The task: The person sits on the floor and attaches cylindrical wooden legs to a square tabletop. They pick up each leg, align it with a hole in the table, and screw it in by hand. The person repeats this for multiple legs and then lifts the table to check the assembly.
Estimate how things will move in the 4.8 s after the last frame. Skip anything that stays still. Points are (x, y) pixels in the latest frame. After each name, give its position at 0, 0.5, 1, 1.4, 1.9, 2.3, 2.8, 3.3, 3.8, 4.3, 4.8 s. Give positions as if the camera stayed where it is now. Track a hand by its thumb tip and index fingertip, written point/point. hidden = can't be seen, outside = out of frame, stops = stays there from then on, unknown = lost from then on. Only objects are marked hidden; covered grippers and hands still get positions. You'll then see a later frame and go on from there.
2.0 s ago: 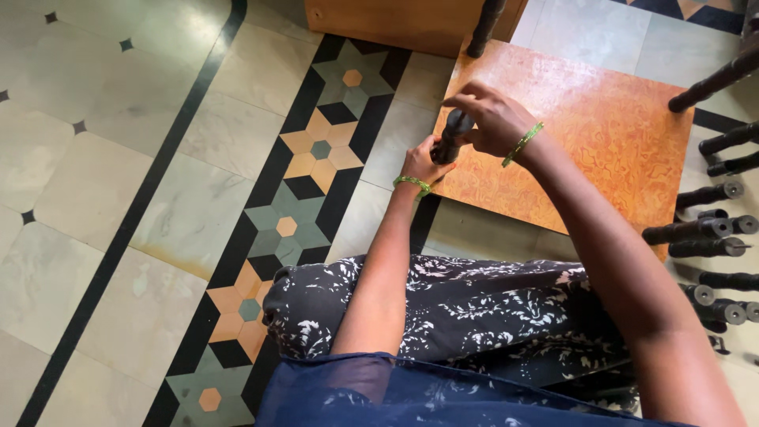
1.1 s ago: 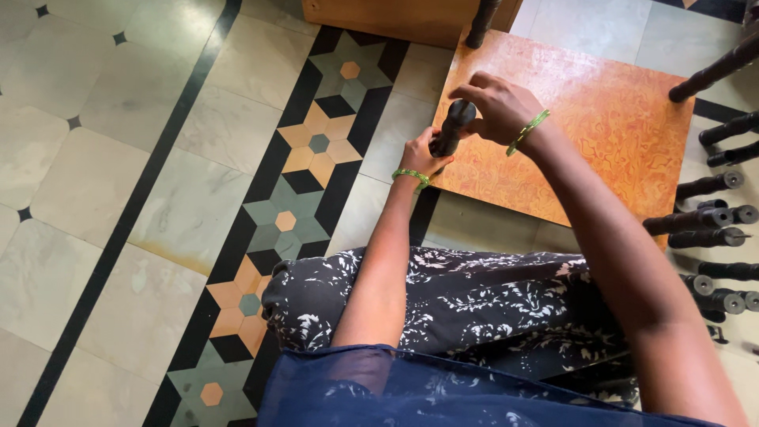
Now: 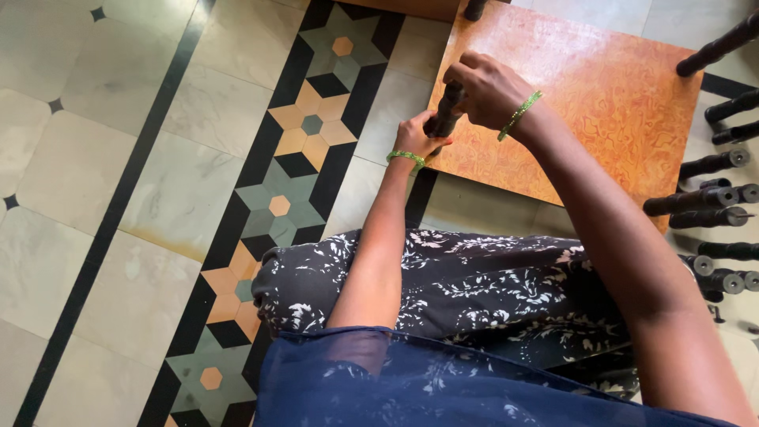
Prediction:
dark turned wooden leg segment: (451, 101) (451, 100) (451, 93) (450, 93) (448, 89) (453, 89) (454, 86) (444, 86) (442, 127) stops
left hand: (452, 141)/(437, 114) (463, 139)/(439, 107) (478, 107)/(455, 84) (481, 100)/(449, 82) (478, 91)/(454, 83) (480, 75)/(461, 71) (485, 78)/(458, 73) (476, 78)/(450, 79) (490, 92)/(431, 53) (628, 145)/(629, 109) (642, 191)/(655, 164)
right hand: (454, 110)/(452, 80) (456, 109)/(450, 80) (470, 66)/(486, 20) (490, 72)/(504, 50) (493, 78)/(505, 53) (495, 77)/(507, 52) (500, 74)/(512, 51) (511, 76)/(526, 48) (567, 80)/(588, 49) outside outside

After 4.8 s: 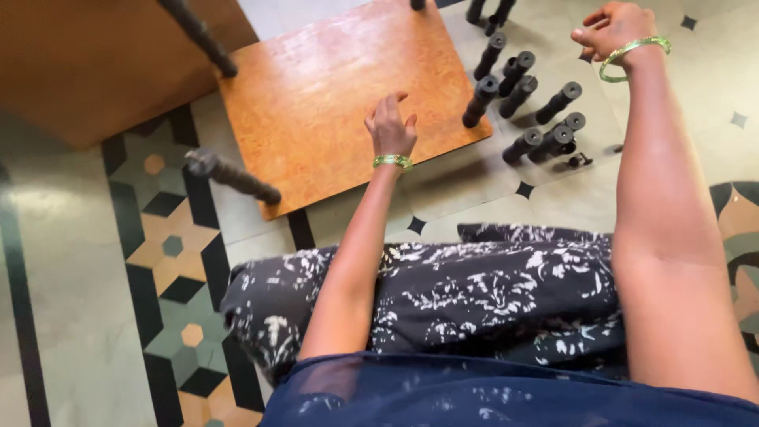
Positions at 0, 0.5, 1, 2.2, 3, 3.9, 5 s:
dark turned wooden leg segment: (518, 96) (518, 96) (512, 98) (483, 60) stops
left hand: (414, 116)/(403, 94) (404, 133)/(394, 113) (419, 127)/(401, 111) (477, 105)/(465, 83) (473, 97)/(464, 74) (479, 100)/(466, 73) (472, 96)/(466, 72)
right hand: (576, 33)/(586, 25) (534, 90)/(540, 62) (522, 91)/(522, 66) (485, 58)/(491, 27) (486, 49)/(490, 18) (481, 50)/(484, 22) (480, 62)/(490, 23)

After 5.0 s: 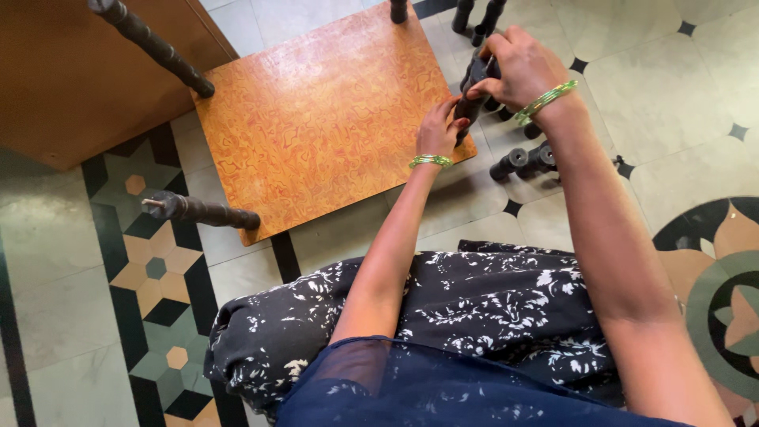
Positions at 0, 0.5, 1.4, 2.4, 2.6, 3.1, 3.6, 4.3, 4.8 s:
left hand: (466, 119)/(459, 95) (468, 119)/(460, 95) (472, 117)/(459, 94) (476, 117)/(462, 92) (485, 111)/(462, 84) (483, 105)/(466, 79) (479, 95)/(469, 71) (466, 96)/(460, 69) (485, 83)/(467, 61)
right hand: (475, 94)/(486, 54) (478, 92)/(487, 58) (480, 94)/(487, 58) (481, 92)/(483, 52) (486, 86)/(483, 57) (476, 81)/(495, 40) (504, 47)/(530, 15) (513, 39)/(532, 13) (512, 38)/(532, 14)

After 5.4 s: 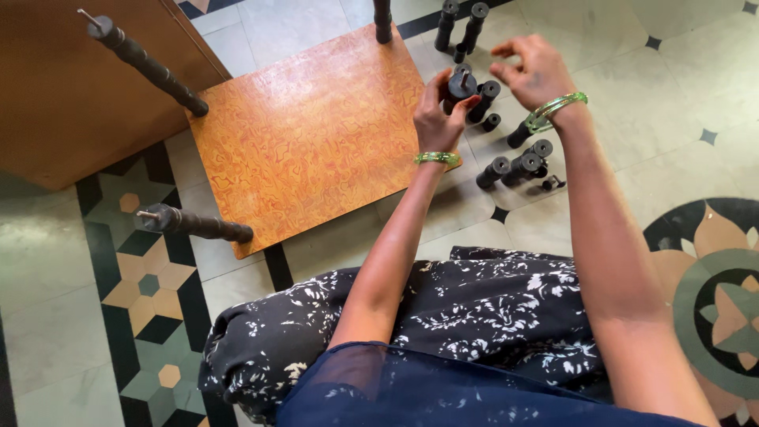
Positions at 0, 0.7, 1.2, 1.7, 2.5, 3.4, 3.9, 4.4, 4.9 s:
dark turned wooden leg segment: (183, 222) (183, 222) (183, 222) (183, 222) (183, 222) (199, 214) (205, 193) (208, 197) (209, 188)
dark turned wooden leg segment: (459, 89) (465, 95) (482, 123) (479, 108) (476, 104) (484, 100) (492, 105) (494, 110) (482, 118)
left hand: (472, 95)/(449, 71) (471, 100)/(452, 74) (350, 138)/(322, 104) (369, 152)/(349, 124) (405, 123)/(389, 99) (216, 197)/(183, 209) (226, 182)/(190, 190) (229, 183)/(193, 188) (232, 178)/(186, 175)
right hand: (490, 69)/(495, 50) (483, 92)/(485, 63) (489, 78)/(498, 51) (477, 105)/(491, 62) (474, 97)/(505, 67) (470, 101)/(495, 80) (478, 101)/(507, 79) (486, 93)/(515, 74) (481, 84)/(542, 47)

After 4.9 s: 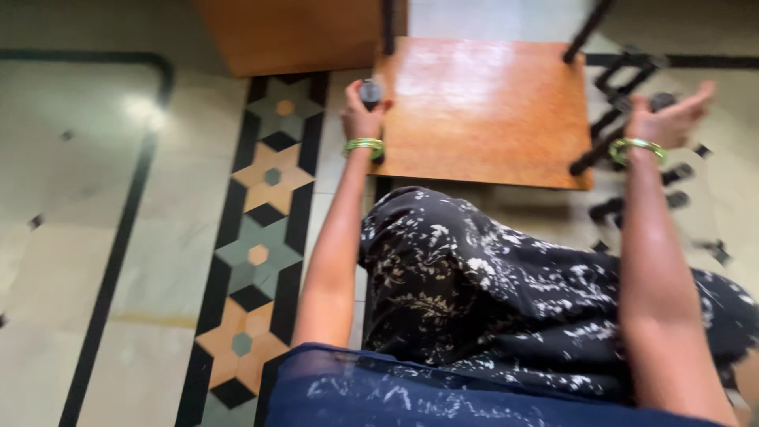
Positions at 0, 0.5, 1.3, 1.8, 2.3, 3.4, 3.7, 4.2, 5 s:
dark turned wooden leg segment: (371, 98) (358, 114) stops
orange laminated wooden board: (296, 33) (296, 33) (296, 33) outside outside outside outside outside outside
left hand: (390, 99)/(358, 83) (342, 67)/(306, 44) (296, 2)/outside outside outside outside outside outside outside
right hand: (637, 100)/(718, 80) (535, 16)/outside outside outside outside outside outside outside outside

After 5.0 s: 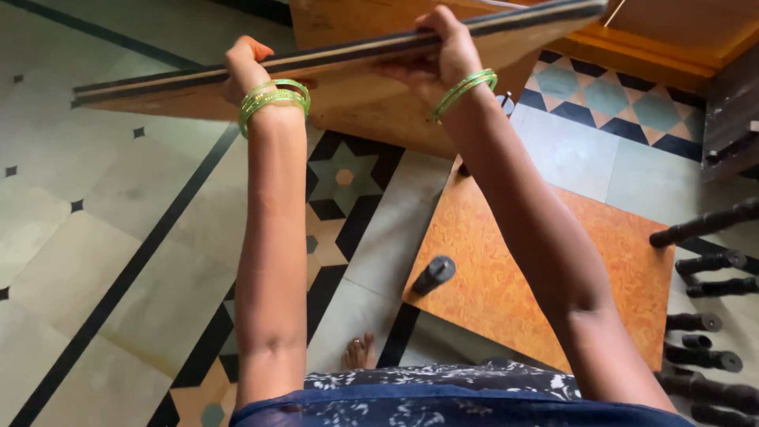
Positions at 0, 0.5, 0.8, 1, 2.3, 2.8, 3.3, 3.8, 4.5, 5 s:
orange laminated wooden board: (350, 74) (517, 108) (652, 162) (671, 185) (635, 202) (625, 210) (642, 222) (642, 222) (607, 244) (623, 241)
left hand: (258, 44)/(254, 64) (383, 124)/(394, 123) (506, 193)/(511, 198) (540, 224)/(534, 227) (532, 250)/(531, 253) (550, 244)/(559, 247) (608, 225)/(614, 214) (463, 152)/(465, 146) (478, 90)/(469, 82) (485, 81)/(484, 84)
right hand: (429, 12)/(417, 24) (627, 132)/(611, 142) (741, 263)/(728, 260) (754, 295)/(745, 290) (700, 324)/(703, 323) (670, 315)/(648, 319) (681, 309)/(660, 299) (587, 249)/(597, 227) (506, 119)/(526, 87) (500, 130)/(519, 93)

